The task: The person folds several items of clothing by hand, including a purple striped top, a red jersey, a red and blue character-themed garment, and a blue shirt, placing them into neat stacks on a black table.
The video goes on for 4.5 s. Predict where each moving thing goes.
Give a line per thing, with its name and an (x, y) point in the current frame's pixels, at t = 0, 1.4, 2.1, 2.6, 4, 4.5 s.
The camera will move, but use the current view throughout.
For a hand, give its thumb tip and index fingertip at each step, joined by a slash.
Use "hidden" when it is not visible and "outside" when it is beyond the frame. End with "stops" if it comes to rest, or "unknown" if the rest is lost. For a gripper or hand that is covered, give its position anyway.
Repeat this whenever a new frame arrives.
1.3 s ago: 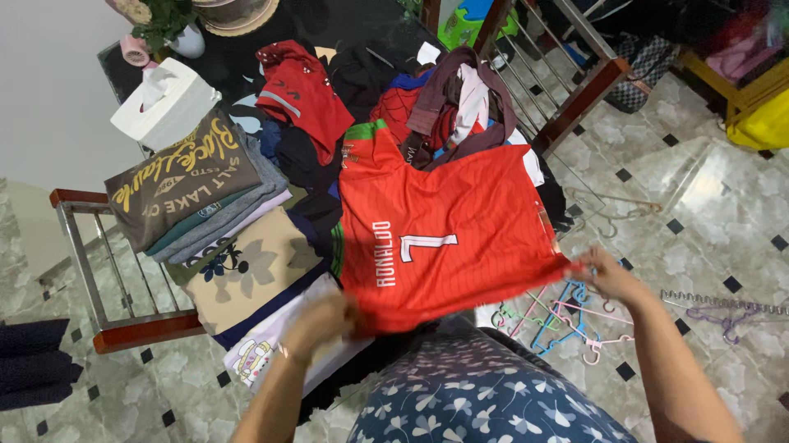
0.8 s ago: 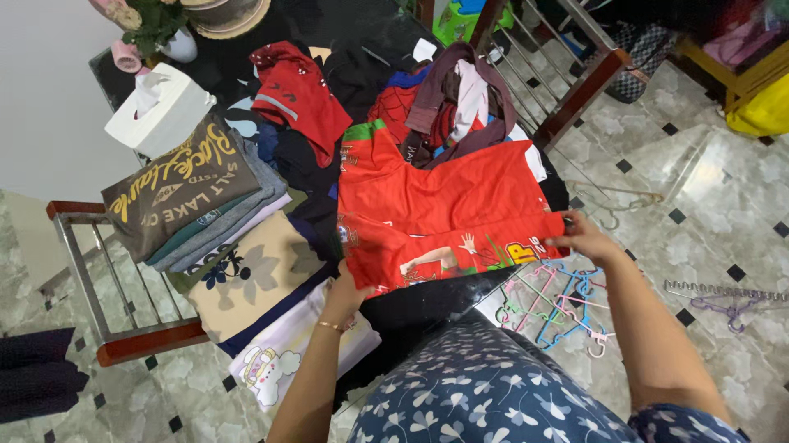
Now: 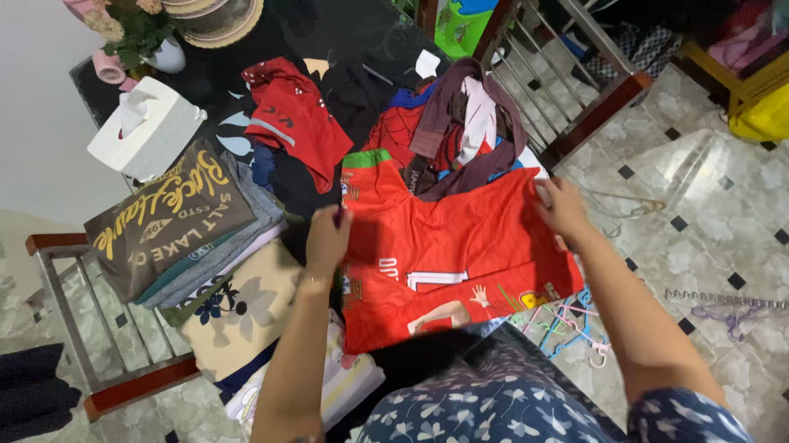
red Ronaldo jersey: (446, 256) (454, 284) (410, 284) (412, 284) (392, 305) (403, 300)
left hand: (348, 214)/(339, 212) (414, 311)/(392, 282) (419, 308)/(402, 298) (421, 314)/(411, 295) (409, 346)/(390, 365) (379, 329)/(372, 318)
right hand: (536, 207)/(536, 182) (542, 236)/(544, 241) (447, 269)/(440, 245) (457, 247)/(458, 229) (381, 277)/(381, 251) (408, 287)/(389, 265)

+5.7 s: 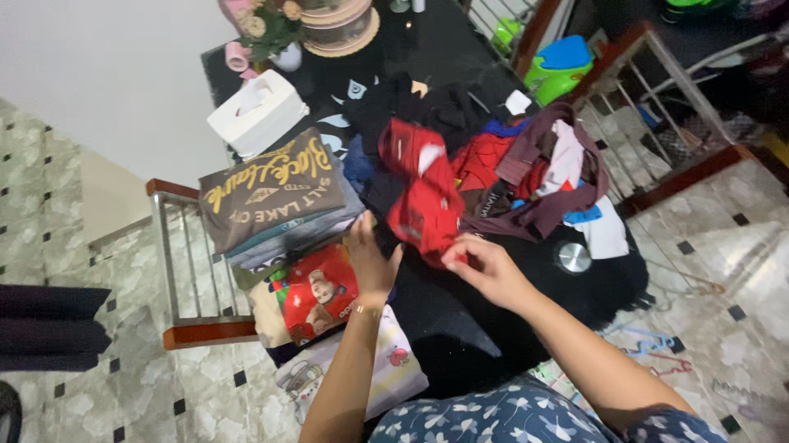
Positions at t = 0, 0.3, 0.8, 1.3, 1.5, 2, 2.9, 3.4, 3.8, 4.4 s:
red Spider-Man shirt: (422, 191) (524, 263) (558, 231) (632, 210) (580, 207) (521, 212) (558, 133) (547, 289) (530, 272) (537, 267)
left hand: (400, 246)/(368, 214) (412, 227)/(414, 230) (477, 220)/(465, 202) (518, 250)/(521, 254) (506, 287)/(507, 279) (482, 307)/(482, 301) (404, 182)/(403, 172) (433, 352)/(429, 346) (425, 287)/(446, 293) (435, 337)/(415, 320)
right hand: (453, 263)/(451, 261) (568, 228)/(566, 224) (685, 204)/(677, 180) outside (582, 107)/(602, 52) (545, 295)/(545, 263) outside/(778, 124) (675, 364)/(666, 357) (647, 289)/(642, 289) (664, 325)/(671, 301)

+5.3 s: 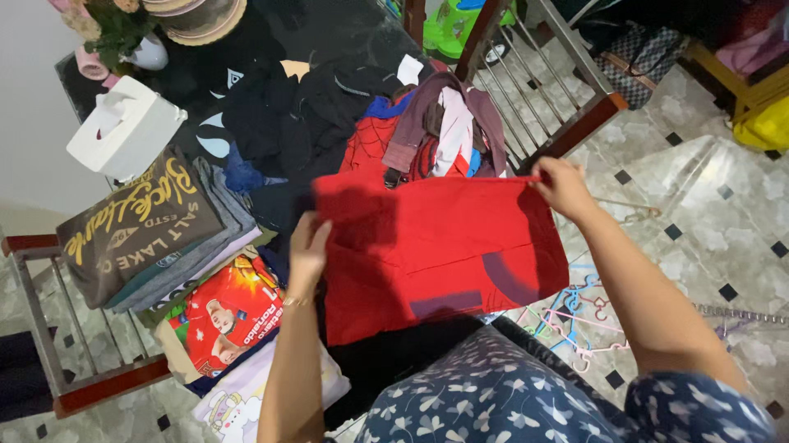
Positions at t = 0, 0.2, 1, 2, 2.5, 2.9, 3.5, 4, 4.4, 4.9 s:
red Spider-Man shirt: (441, 249) (441, 276) (432, 282) (366, 296) (330, 299) (332, 298) (309, 279) (300, 305) stops
red shorts with green stripes and white inside: (454, 130) (454, 130) (454, 130) (454, 130) (454, 130) (454, 130) (452, 110) (449, 150) (483, 159) (389, 203)
left hand: (327, 225)/(326, 220) (320, 290)/(324, 283) (371, 310)/(353, 292) (430, 344)/(397, 303) (362, 321)/(374, 314) (371, 328)/(357, 336) (299, 284)/(280, 279) (401, 244)/(353, 217) (475, 286)/(450, 209) (347, 269)/(367, 258)
right hand: (532, 185)/(540, 180) (565, 233)/(565, 229) (535, 250)/(537, 242) (435, 281)/(433, 272) (318, 312)/(329, 263) (363, 270)/(357, 239) (443, 146)/(454, 116) (463, 101)/(450, 99) (629, 66)/(563, 22) (430, 226)/(428, 217)

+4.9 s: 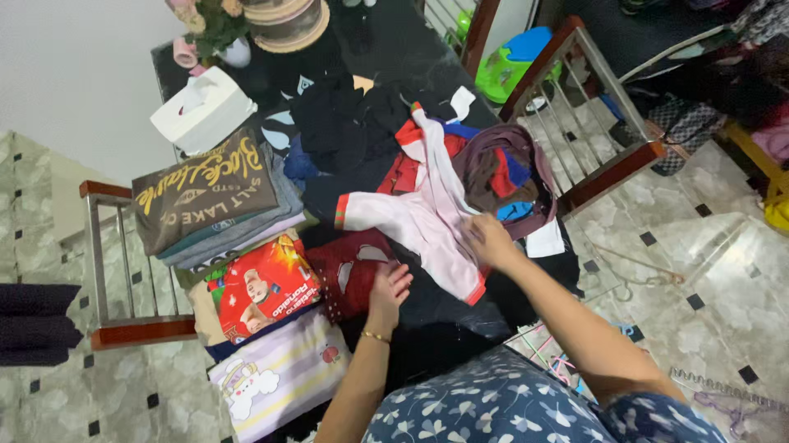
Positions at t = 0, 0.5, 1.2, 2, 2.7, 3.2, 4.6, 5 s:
red shorts with green stripes and white inside: (429, 212) (432, 225) (412, 244) (417, 259) (430, 280) (414, 291) (415, 281) (416, 263)
left hand: (380, 266)/(398, 262) (449, 312)/(431, 299) (389, 273)/(399, 265) (430, 296)/(441, 276) (420, 296)/(407, 270) (368, 256)/(398, 253) (386, 265)/(395, 252) (386, 278)/(383, 257)
right hand: (465, 236)/(465, 228) (445, 310)/(446, 298) (431, 264)/(434, 271) (443, 255)/(441, 241) (434, 257)/(428, 251) (431, 275)/(416, 260) (420, 276)/(416, 270) (456, 249)/(435, 231)

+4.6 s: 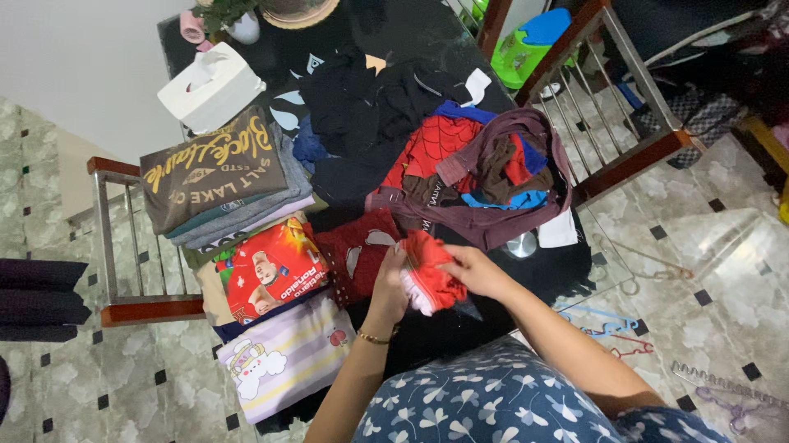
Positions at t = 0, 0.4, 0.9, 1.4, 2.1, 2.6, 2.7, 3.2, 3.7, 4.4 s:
red shorts with green stripes and white inside: (430, 273) (432, 255) (425, 266) (451, 272) (438, 243) (474, 262) (485, 249) (468, 124) (468, 200) (459, 138)
left hand: (401, 256)/(411, 243) (401, 269)/(398, 246) (390, 263)/(402, 239) (415, 286)/(413, 273) (325, 247)/(330, 240) (440, 248)/(439, 232) (445, 254)/(427, 251) (406, 114)/(387, 108) (407, 200)/(439, 201) (422, 132)/(430, 90)
right hand: (436, 269)/(432, 262) (475, 243)/(454, 224) (450, 277)/(441, 268) (426, 268)/(412, 249) (558, 198)/(573, 184) (480, 245)/(481, 239) (524, 216)/(525, 210) (514, 123)/(539, 90) (486, 200)/(477, 148) (502, 90)/(503, 52)

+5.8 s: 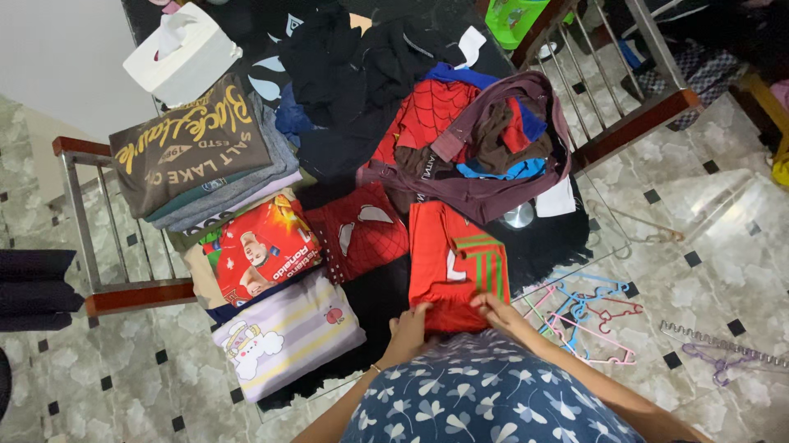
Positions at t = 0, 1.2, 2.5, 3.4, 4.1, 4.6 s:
red Spider-Man shirt: (359, 231) (359, 231) (359, 231) (359, 231) (342, 217) (236, 184)
red shorts with green stripes and white inside: (456, 268) (458, 282) (202, 250) (204, 234) (189, 241) (189, 241)
left hand: (432, 340)/(430, 306) (438, 339)/(441, 319) (211, 243)/(201, 234) (218, 239)/(236, 234) (247, 236)/(203, 219) (274, 248)/(243, 227)
right hand: (479, 311)/(472, 303) (505, 334)/(499, 321) (278, 221)/(278, 202) (314, 224)/(317, 221) (358, 221)/(372, 208) (275, 192)/(283, 152)

